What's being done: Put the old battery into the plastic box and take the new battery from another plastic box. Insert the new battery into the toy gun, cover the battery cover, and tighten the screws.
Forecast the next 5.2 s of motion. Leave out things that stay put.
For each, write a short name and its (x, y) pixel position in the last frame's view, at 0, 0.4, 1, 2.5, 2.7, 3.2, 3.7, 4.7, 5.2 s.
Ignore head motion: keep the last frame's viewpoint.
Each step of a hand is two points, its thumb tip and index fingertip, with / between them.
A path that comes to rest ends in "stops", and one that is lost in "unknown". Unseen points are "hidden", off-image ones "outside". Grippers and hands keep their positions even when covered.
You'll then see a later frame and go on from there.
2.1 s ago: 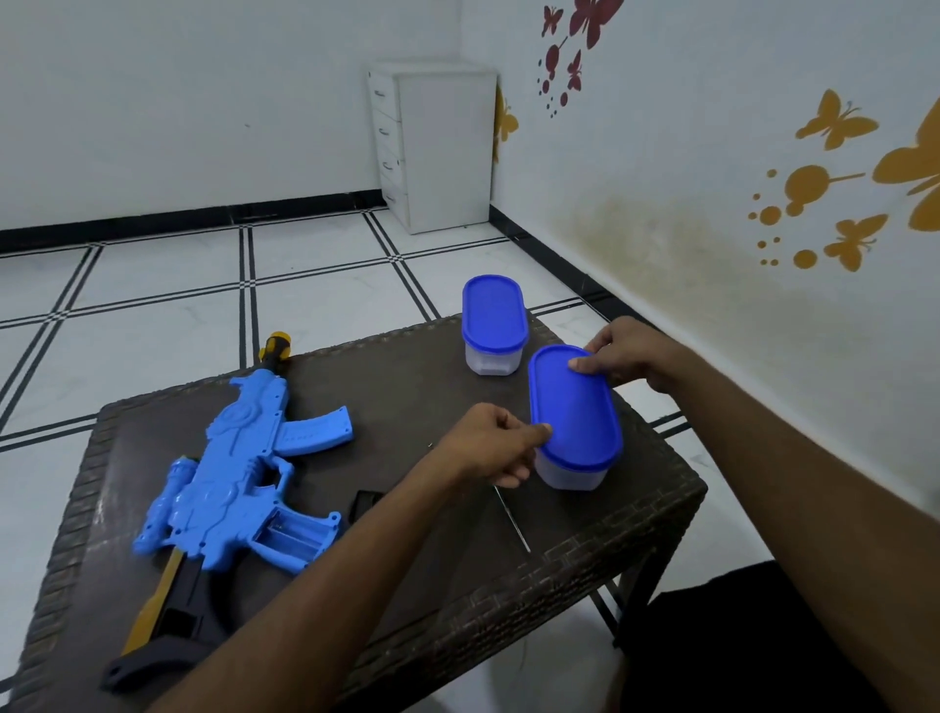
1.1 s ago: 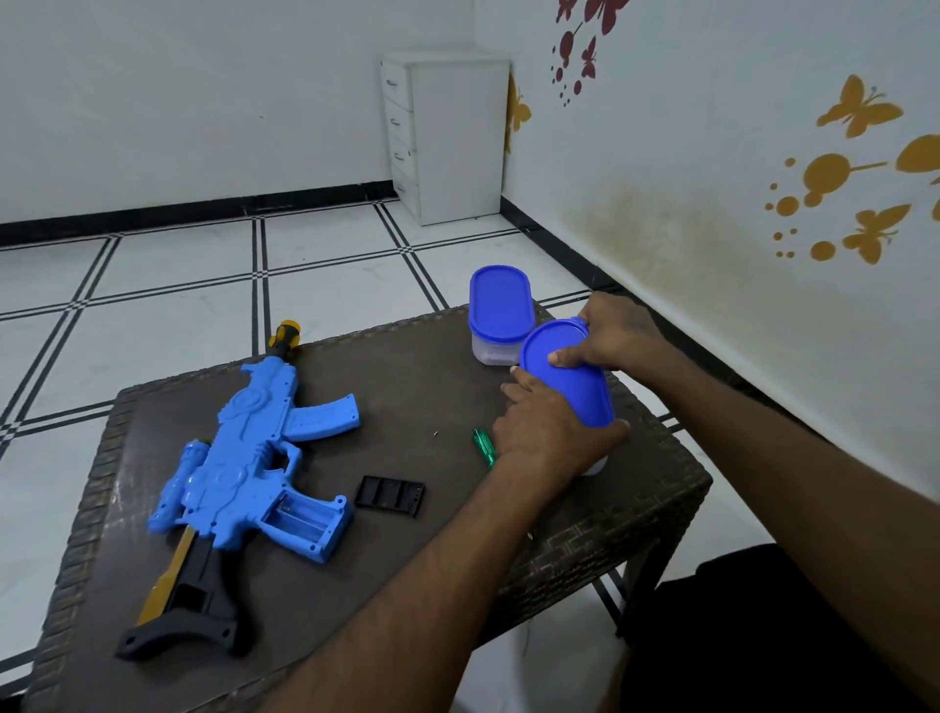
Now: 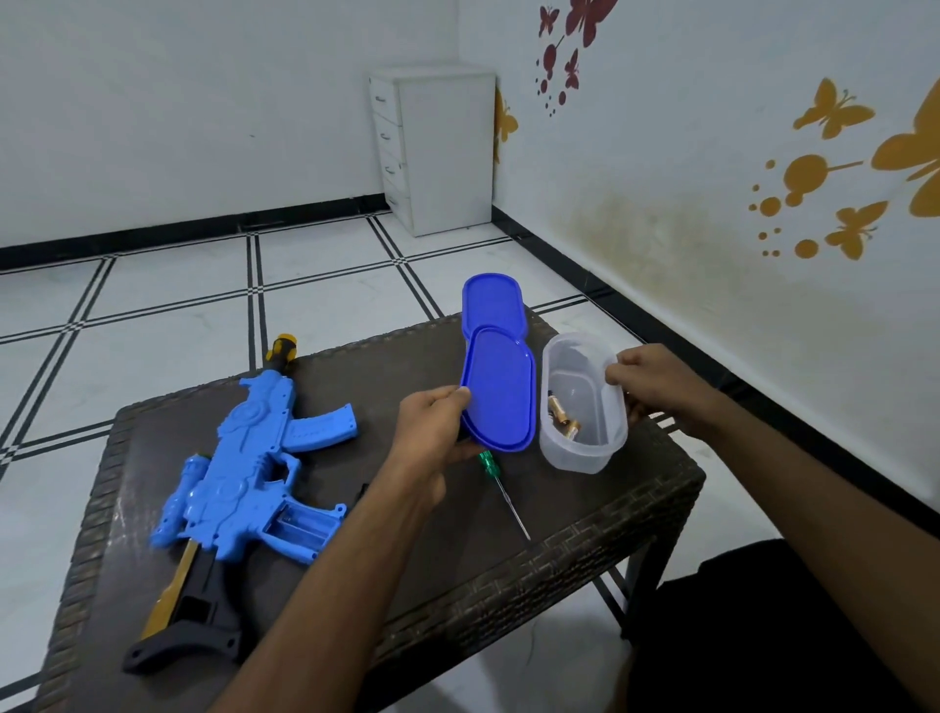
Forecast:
blue oval lid: (498, 388) (538, 419) (563, 445) (553, 438) stops
clear plastic box: (582, 404) (594, 403) (568, 400) (562, 409) stops
blue toy gun: (245, 473) (245, 473) (245, 473) (245, 473) (234, 465) (280, 460) (283, 463) (277, 462) (274, 458)
AA battery: hidden hidden hidden hidden hidden (421, 403) (338, 523) stops
left hand: (470, 393)/(487, 398) (527, 432)/(541, 432) (526, 410)/(538, 431) (377, 418)/(383, 416) (350, 416)/(356, 414) (317, 462)/(296, 415) (327, 487)/(300, 421) (313, 497)/(301, 427) (317, 475)/(297, 425)
right hand: (611, 377)/(616, 393) (619, 370)/(618, 391) (590, 369)/(587, 379) (537, 399)/(547, 380) (546, 390)/(553, 368) (429, 405)/(421, 398) (341, 530)/(347, 518) (333, 537)/(327, 504) (470, 404)/(467, 404)

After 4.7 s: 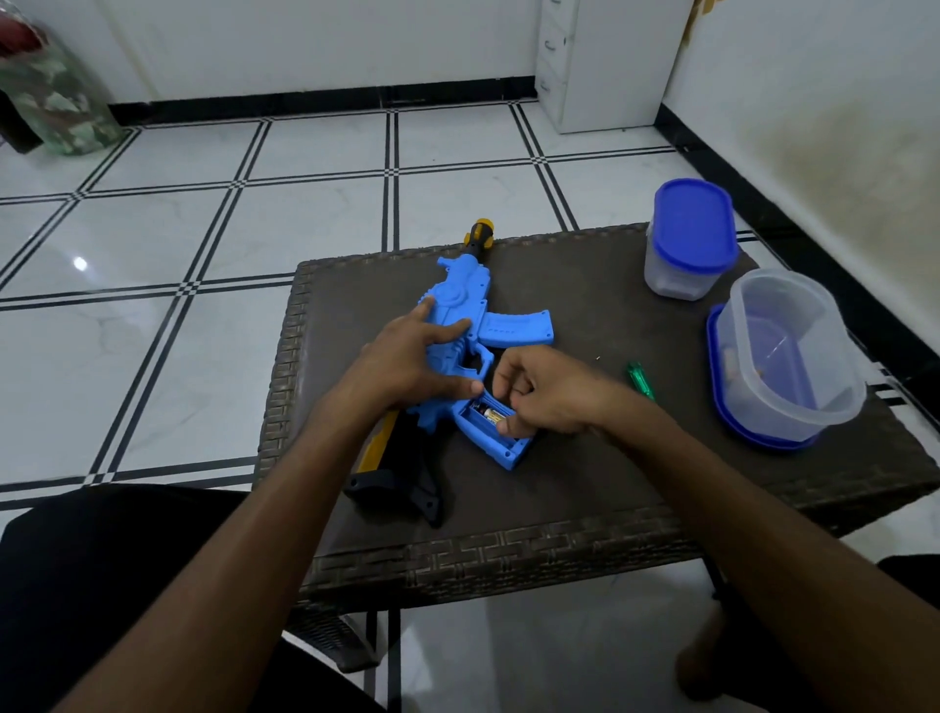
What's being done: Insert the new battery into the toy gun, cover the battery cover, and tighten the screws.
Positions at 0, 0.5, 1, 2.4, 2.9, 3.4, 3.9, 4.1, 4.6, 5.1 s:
AA battery: hidden hidden (755, 381) (571, 369) (524, 396) (508, 411) (504, 410) (514, 403) (495, 426) (481, 422)
left hand: (479, 388)/(469, 316) (488, 368)/(469, 313) (706, 375)/(704, 361) (472, 383)/(447, 330) (465, 385)/(447, 321) stops
right hand: (496, 431)/(496, 398) (681, 331)/(678, 330) (743, 372)/(767, 358) (565, 370)/(565, 332) (511, 401)/(510, 373) (509, 424)/(489, 394) (501, 413)/(500, 394) (499, 391)/(489, 382) (492, 430)/(487, 421) (488, 426)/(486, 416)

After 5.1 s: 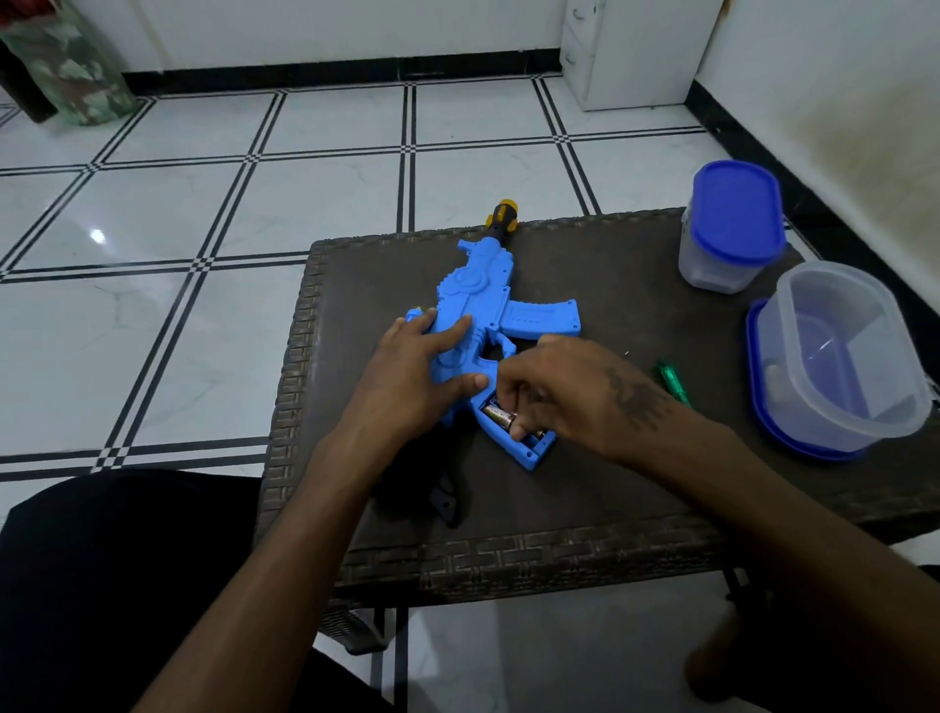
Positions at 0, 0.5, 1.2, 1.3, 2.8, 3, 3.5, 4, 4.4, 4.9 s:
blue toy gun: (464, 335) (465, 334) (476, 298) (464, 340) (475, 335) (466, 339) (458, 337) (458, 337) (458, 340) (465, 344)
AA battery: hidden hidden hidden hidden (634, 384) (556, 415) (498, 416) (506, 425) (512, 431) (531, 424)
left hand: (481, 377)/(465, 309) (483, 377)/(466, 311) (557, 334)/(545, 313) (645, 332)/(638, 332) (490, 363)/(481, 327) (485, 387)/(469, 329) (485, 385)/(468, 321) (481, 384)/(464, 324) (481, 385)/(464, 324) (482, 410)/(460, 330)
right hand: (509, 423)/(507, 412) (486, 402)/(501, 385) (827, 297)/(824, 296) (857, 313)/(850, 302) (608, 376)/(603, 366) (540, 409)/(547, 363) (498, 415)/(489, 395) (510, 417)/(492, 423) (526, 424)/(487, 421) (650, 378)/(622, 367)

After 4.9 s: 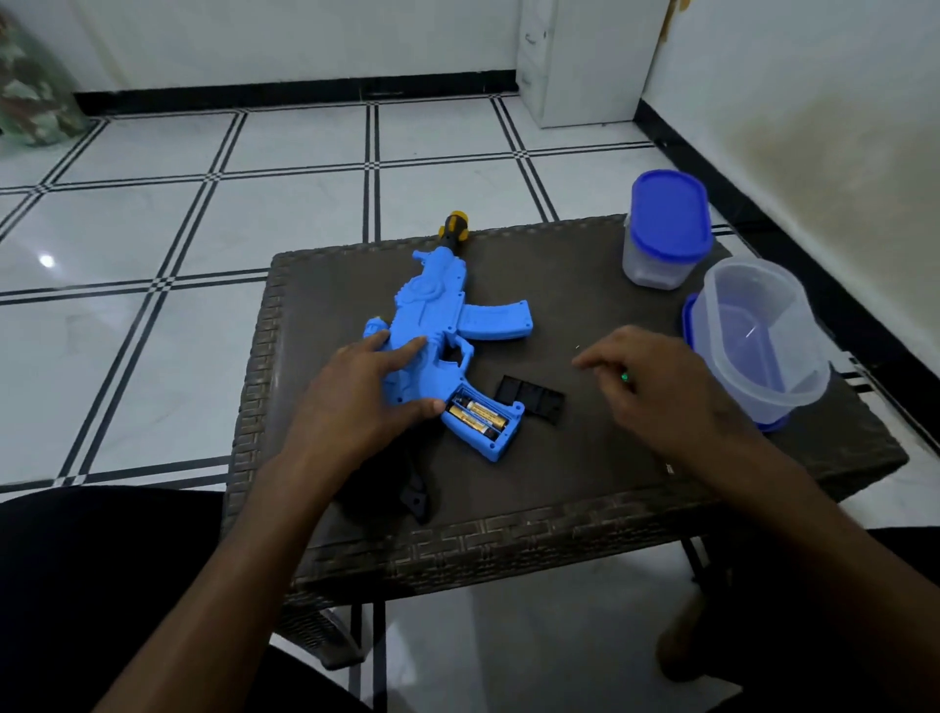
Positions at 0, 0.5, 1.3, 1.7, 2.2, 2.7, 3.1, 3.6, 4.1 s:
black battery cover: (530, 398) (537, 382) (506, 398) (506, 411) (481, 417) stops
right hand: (595, 366)/(570, 357) (550, 393)/(538, 365) (500, 434)/(506, 386) (524, 437)/(511, 404) (494, 455)/(486, 414) (522, 423)/(482, 412) (510, 435)/(486, 401) (513, 431)/(492, 405) (504, 432)/(496, 402)

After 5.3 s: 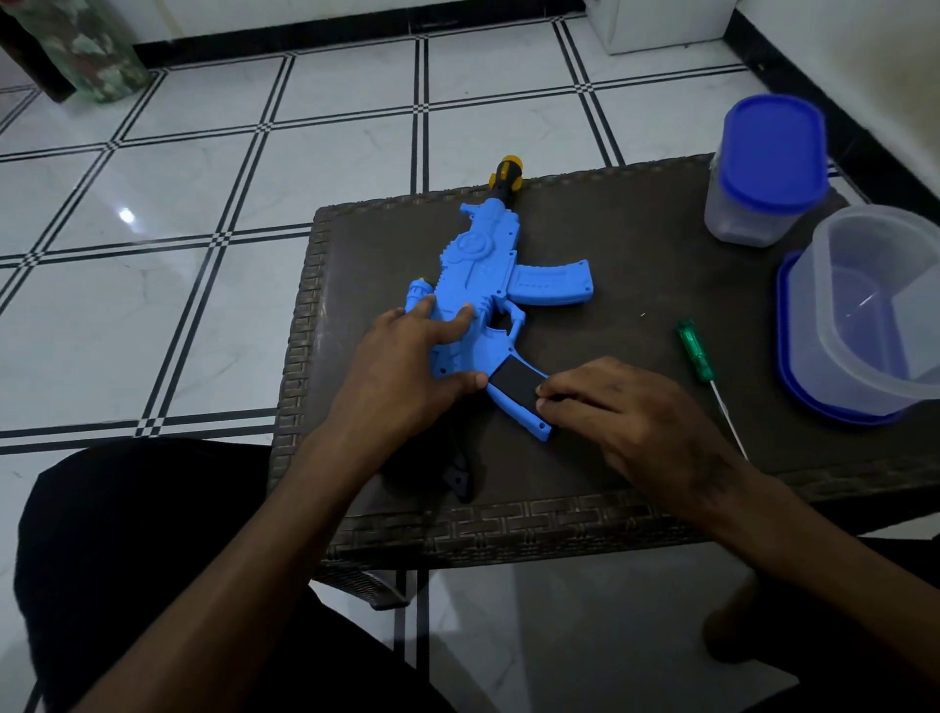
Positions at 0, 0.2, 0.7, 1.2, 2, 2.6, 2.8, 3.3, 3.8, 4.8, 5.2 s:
tiny screw: (642, 315) (642, 315) (642, 315) (642, 315) (642, 315) (642, 315) (642, 315) (642, 315) (637, 316) (628, 318) (596, 347)
right hand: (572, 390)/(544, 398) (561, 393)/(545, 402) (548, 438)/(533, 375) (554, 423)/(543, 409) (586, 405)/(527, 387) (590, 404)/(524, 384) (574, 393)/(528, 383) (563, 401)/(553, 389) (634, 326)/(615, 308) (620, 304)/(625, 302) (600, 356)/(591, 338)

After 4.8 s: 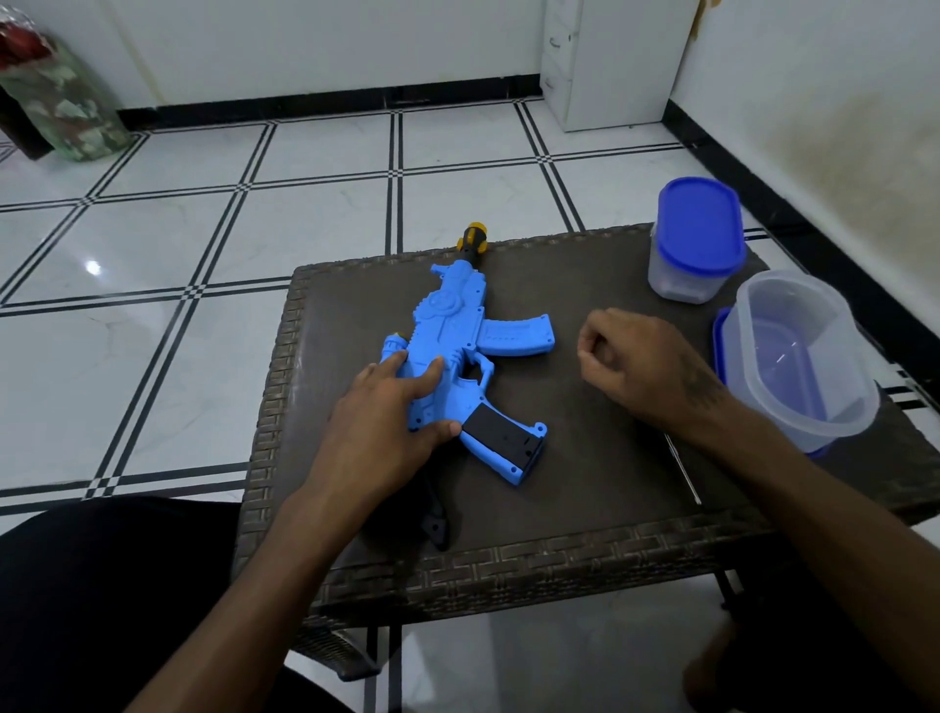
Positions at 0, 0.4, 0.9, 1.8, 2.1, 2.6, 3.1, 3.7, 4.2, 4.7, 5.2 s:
tiny screw: (585, 368) (556, 395) (543, 424) (522, 452) (522, 452) (550, 414) (532, 448) (537, 439) stops
green-handled screwdriver: (679, 462) (679, 462) (679, 462) (679, 462) (679, 462) (679, 462) (679, 462) (630, 388) (615, 362) (583, 378) (571, 384)
left hand: (459, 422)/(443, 351) (458, 422)/(442, 352) (459, 423)/(442, 350) (459, 423)/(442, 352) (458, 422)/(442, 353) (458, 422)/(442, 351) (458, 422)/(442, 353) (516, 444)/(444, 354) (523, 414)/(452, 346) (521, 425)/(449, 346) (517, 424)/(449, 347)
right hand: (576, 356)/(581, 353) (559, 403)/(551, 387) (552, 422)/(543, 420) (529, 459)/(516, 445) (527, 462)/(518, 446) (556, 417)/(544, 407) (543, 448)/(523, 437) (618, 391)/(612, 355) (604, 336)/(612, 295) (579, 357)/(589, 304) (565, 366)/(571, 309)

